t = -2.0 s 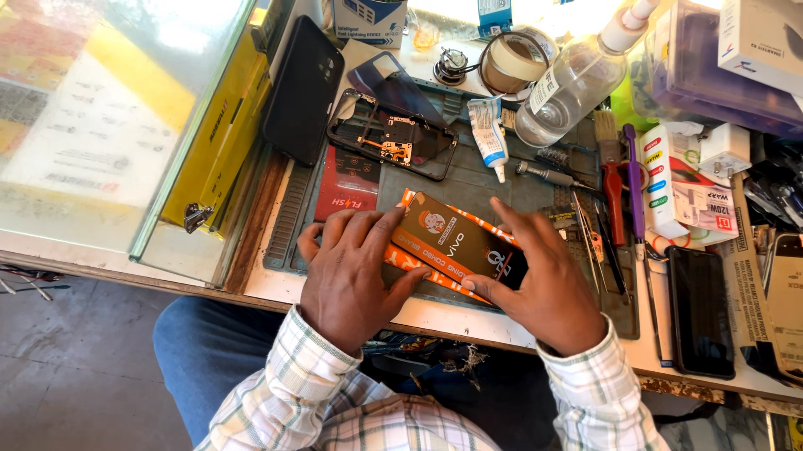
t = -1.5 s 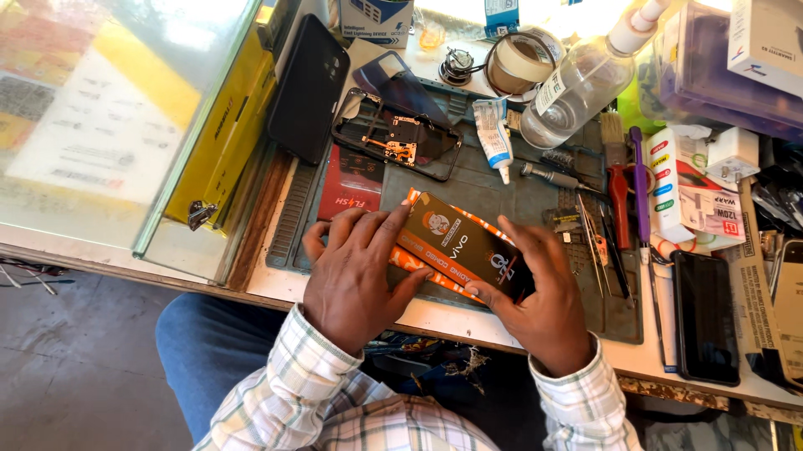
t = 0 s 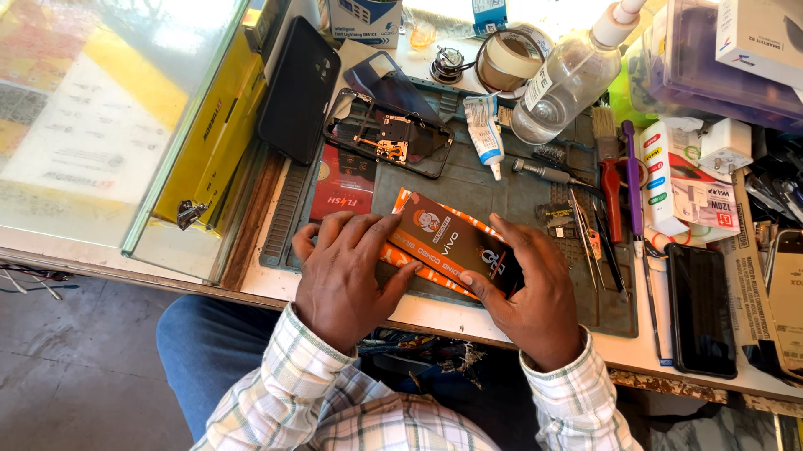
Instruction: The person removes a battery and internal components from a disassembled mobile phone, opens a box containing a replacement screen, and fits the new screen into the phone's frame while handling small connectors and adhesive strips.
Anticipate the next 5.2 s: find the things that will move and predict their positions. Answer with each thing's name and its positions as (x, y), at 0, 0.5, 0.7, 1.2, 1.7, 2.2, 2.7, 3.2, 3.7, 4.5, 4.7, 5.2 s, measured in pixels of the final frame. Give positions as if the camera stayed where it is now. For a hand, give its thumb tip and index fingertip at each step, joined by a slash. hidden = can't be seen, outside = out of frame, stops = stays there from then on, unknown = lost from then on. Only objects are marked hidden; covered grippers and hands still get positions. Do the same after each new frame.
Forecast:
left hand: (413, 269)/(393, 212) (355, 247)/(331, 181) (357, 253)/(338, 180) (374, 252)/(355, 189) (380, 255)/(357, 187) (389, 261)/(380, 202) stops
right hand: (464, 276)/(498, 217) (471, 267)/(504, 216) (472, 267)/(504, 217) (476, 267)/(506, 216) (476, 267)/(505, 218) (474, 267)/(501, 217) (474, 266)/(501, 216) (476, 265)/(502, 218) (475, 267)/(500, 218) (474, 267)/(498, 220) (483, 259)/(503, 218) (499, 252)/(505, 218)

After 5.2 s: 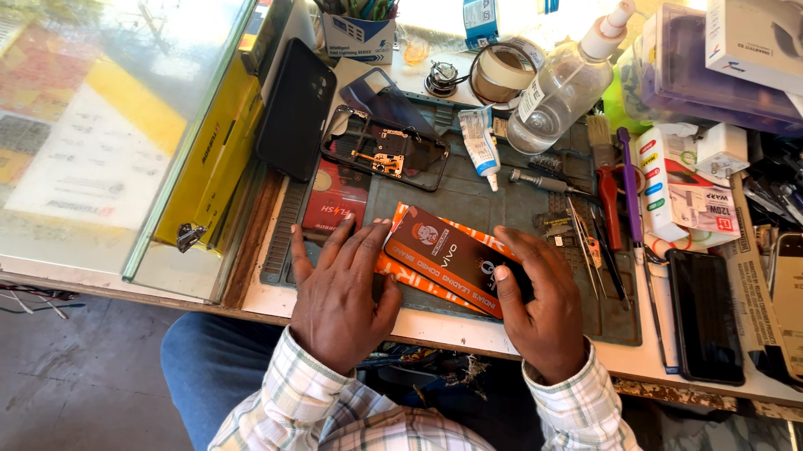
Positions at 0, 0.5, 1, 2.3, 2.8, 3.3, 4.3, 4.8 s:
right hand: (499, 264)/(503, 230) (489, 270)/(499, 234) (467, 290)/(495, 233) (450, 306)/(487, 230) (449, 307)/(486, 230) (450, 306)/(486, 229) (450, 306)/(487, 229) (457, 300)/(492, 249)

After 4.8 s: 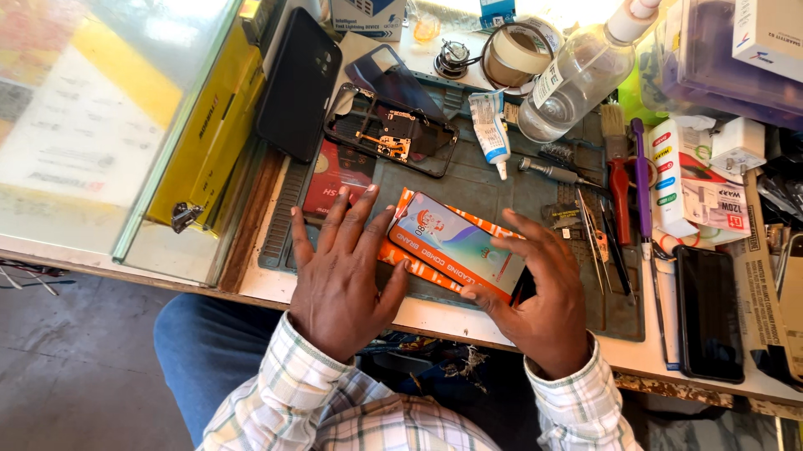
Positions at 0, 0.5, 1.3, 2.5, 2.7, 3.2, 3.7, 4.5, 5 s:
left hand: (401, 261)/(386, 208) (404, 264)/(391, 210) (417, 278)/(388, 216) (389, 244)/(372, 234) (381, 245)/(378, 238) (375, 258)/(374, 214) (384, 260)/(383, 216) stops
right hand: (462, 293)/(501, 242) (450, 319)/(467, 240) (484, 316)/(507, 224) (480, 310)/(517, 226) (477, 312)/(513, 228) (472, 320)/(494, 239) (471, 327)/(481, 280) (509, 265)/(506, 221) (545, 252)/(510, 231)

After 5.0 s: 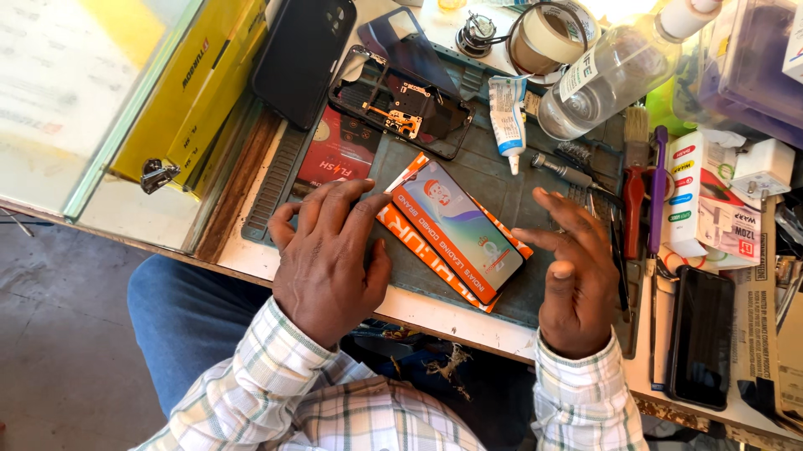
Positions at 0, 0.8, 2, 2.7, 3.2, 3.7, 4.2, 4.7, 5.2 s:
right hand: (560, 262)/(521, 232) (563, 261)/(524, 235) (468, 204)/(440, 163) (493, 193)/(468, 167) (489, 196)/(478, 186) (497, 190)/(491, 190) (475, 212)/(455, 196) (483, 195)/(478, 196) (526, 208)/(509, 229)

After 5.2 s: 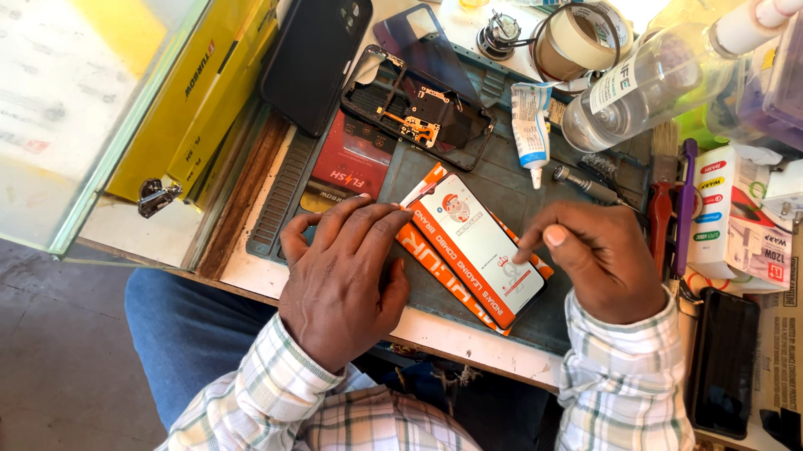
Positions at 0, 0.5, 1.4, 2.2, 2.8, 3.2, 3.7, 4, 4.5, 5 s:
right hand: (549, 230)/(529, 249) (531, 234)/(504, 235) (539, 266)/(517, 253) (538, 280)/(530, 289) (544, 270)/(537, 277) (541, 262)/(538, 272) (539, 261)/(536, 270) (539, 259)/(535, 264) stops

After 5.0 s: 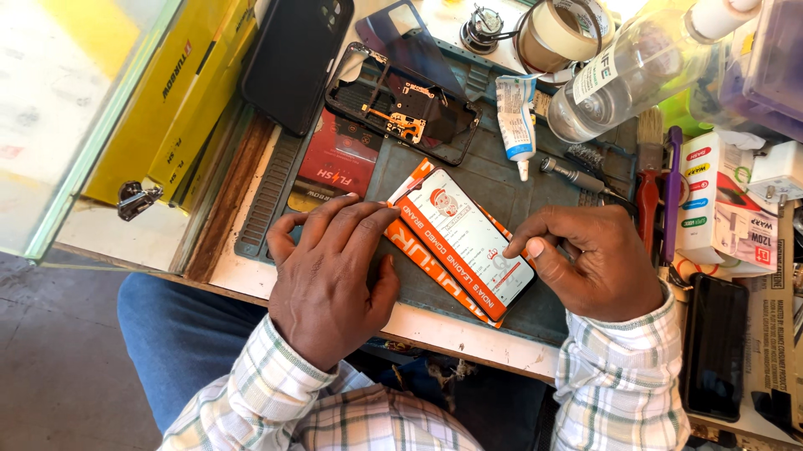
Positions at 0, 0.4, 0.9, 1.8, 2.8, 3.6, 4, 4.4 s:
right hand: (526, 242)/(521, 248) (529, 240)/(520, 248) (533, 261)/(531, 274) (526, 238)/(517, 236) (515, 249)/(501, 249) (515, 236)/(501, 242) (508, 260)/(494, 265) (523, 235)/(509, 248)

